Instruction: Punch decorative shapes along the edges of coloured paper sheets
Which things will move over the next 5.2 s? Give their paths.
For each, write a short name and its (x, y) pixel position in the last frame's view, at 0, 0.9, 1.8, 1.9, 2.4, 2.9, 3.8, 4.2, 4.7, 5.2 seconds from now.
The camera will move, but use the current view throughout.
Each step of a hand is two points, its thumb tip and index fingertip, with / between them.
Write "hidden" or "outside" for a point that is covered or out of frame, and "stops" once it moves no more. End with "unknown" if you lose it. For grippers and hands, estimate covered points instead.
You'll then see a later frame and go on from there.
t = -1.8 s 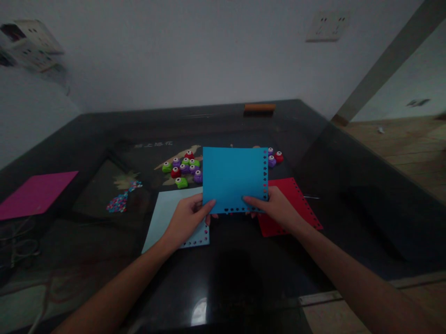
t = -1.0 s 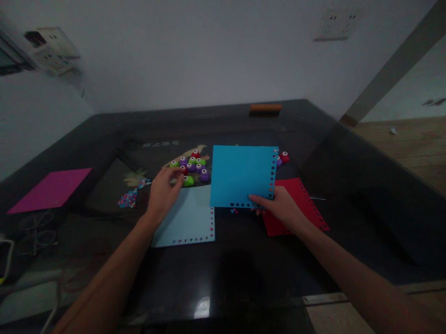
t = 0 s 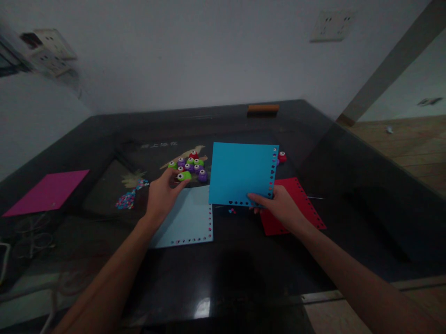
bright blue paper sheet: (243, 173) (247, 170) (254, 168) (255, 167) (263, 158) (256, 162) (252, 164) (249, 167) stops
green craft punch: (184, 176) (197, 180) (207, 186) (210, 188) (223, 200) (221, 198) (217, 195) stops
left hand: (189, 180)/(184, 175) (198, 181)/(200, 170) (211, 189)/(210, 182) (214, 192)/(213, 186) (228, 205)/(227, 197) (226, 203)/(225, 196) (221, 198)/(220, 196) stops
right hand: (249, 195)/(252, 200) (250, 192)/(253, 198) (252, 190)/(254, 190) (253, 189)/(255, 191) (255, 186)/(255, 187) (250, 191)/(250, 191) (247, 195)/(247, 194) stops

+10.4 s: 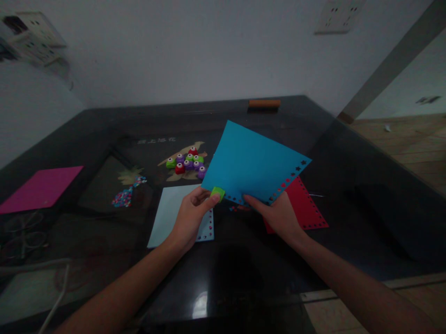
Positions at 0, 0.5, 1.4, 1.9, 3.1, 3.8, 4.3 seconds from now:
bright blue paper sheet: (252, 164) (253, 165) (255, 165) (256, 165) (267, 156) stops
green craft punch: (217, 194) (218, 194) (219, 195) (223, 196) (227, 216) (225, 216) (223, 215)
left hand: (222, 194)/(222, 187) (221, 196)/(222, 190) (222, 196)/(225, 191) (226, 197)/(227, 192) (224, 223)/(235, 204) (223, 224)/(236, 208) (227, 221)/(234, 204)
right hand: (245, 196)/(247, 188) (246, 196)/(246, 186) (247, 196)/(249, 186) (250, 192)/(252, 185) (258, 187)/(260, 178) (258, 186)/(259, 184) (259, 185)/(261, 183)

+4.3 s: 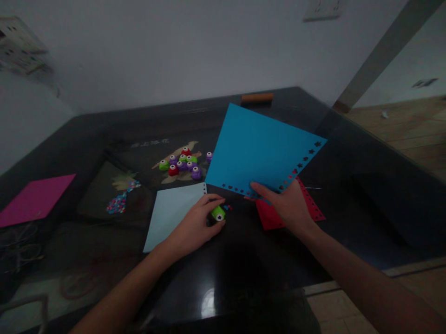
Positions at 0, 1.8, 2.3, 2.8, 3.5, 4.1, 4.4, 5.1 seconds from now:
bright blue paper sheet: (260, 151) (307, 176) (304, 175) (299, 179) (283, 191) (285, 191) (283, 193) (282, 195)
green craft punch: (218, 214) (247, 155) (259, 150) (261, 147) stops
left hand: (222, 220)/(230, 203) (249, 161)/(250, 152) (265, 151)/(262, 147) (251, 161)/(255, 150) (253, 211)/(259, 200) (250, 217)/(260, 205) (253, 222)/(262, 207) (254, 223)/(262, 208)
right hand: (252, 182)/(254, 180) (320, 178)/(319, 174) (325, 176)/(320, 171) (319, 180)/(315, 174) (302, 189)/(297, 180) (308, 188)/(307, 181) (304, 191)/(304, 182) (302, 190)/(302, 181)

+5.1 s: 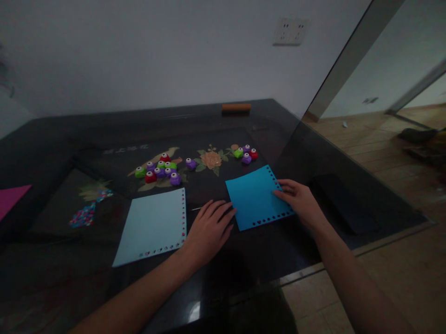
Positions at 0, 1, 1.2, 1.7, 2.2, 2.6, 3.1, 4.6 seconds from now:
left hand: (230, 225)/(237, 210) (230, 225)/(238, 212) (230, 225)/(238, 212) (230, 225)/(238, 211) (230, 226)/(242, 214) (173, 201)/(184, 193) (134, 199)/(144, 193) (151, 216)/(149, 196)
right hand: (272, 191)/(273, 184) (279, 193)/(277, 189) (278, 193)/(277, 189) (278, 194)/(277, 190) (279, 192)/(279, 188) (281, 182)/(279, 184) (211, 188)/(207, 187) (178, 210)/(179, 195)

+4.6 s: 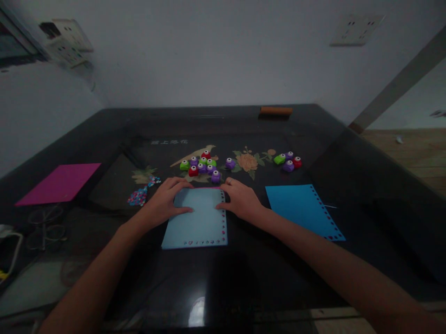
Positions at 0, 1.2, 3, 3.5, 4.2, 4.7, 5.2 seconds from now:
pale blue paper sheet: (198, 215) (217, 184) (178, 159) (183, 160) (216, 164) (212, 162) (216, 165)
purple craft punch: (230, 163) hidden hidden (246, 173) (255, 193) (248, 203) (248, 205)
left hand: (194, 209)/(193, 189) (207, 211)/(204, 220) (193, 189)/(192, 205) (204, 195)/(202, 207) (232, 198)/(230, 207) (230, 202)/(229, 209) (232, 206)/(230, 213)
right hand: (218, 207)/(219, 193) (235, 166)/(237, 171) unknown

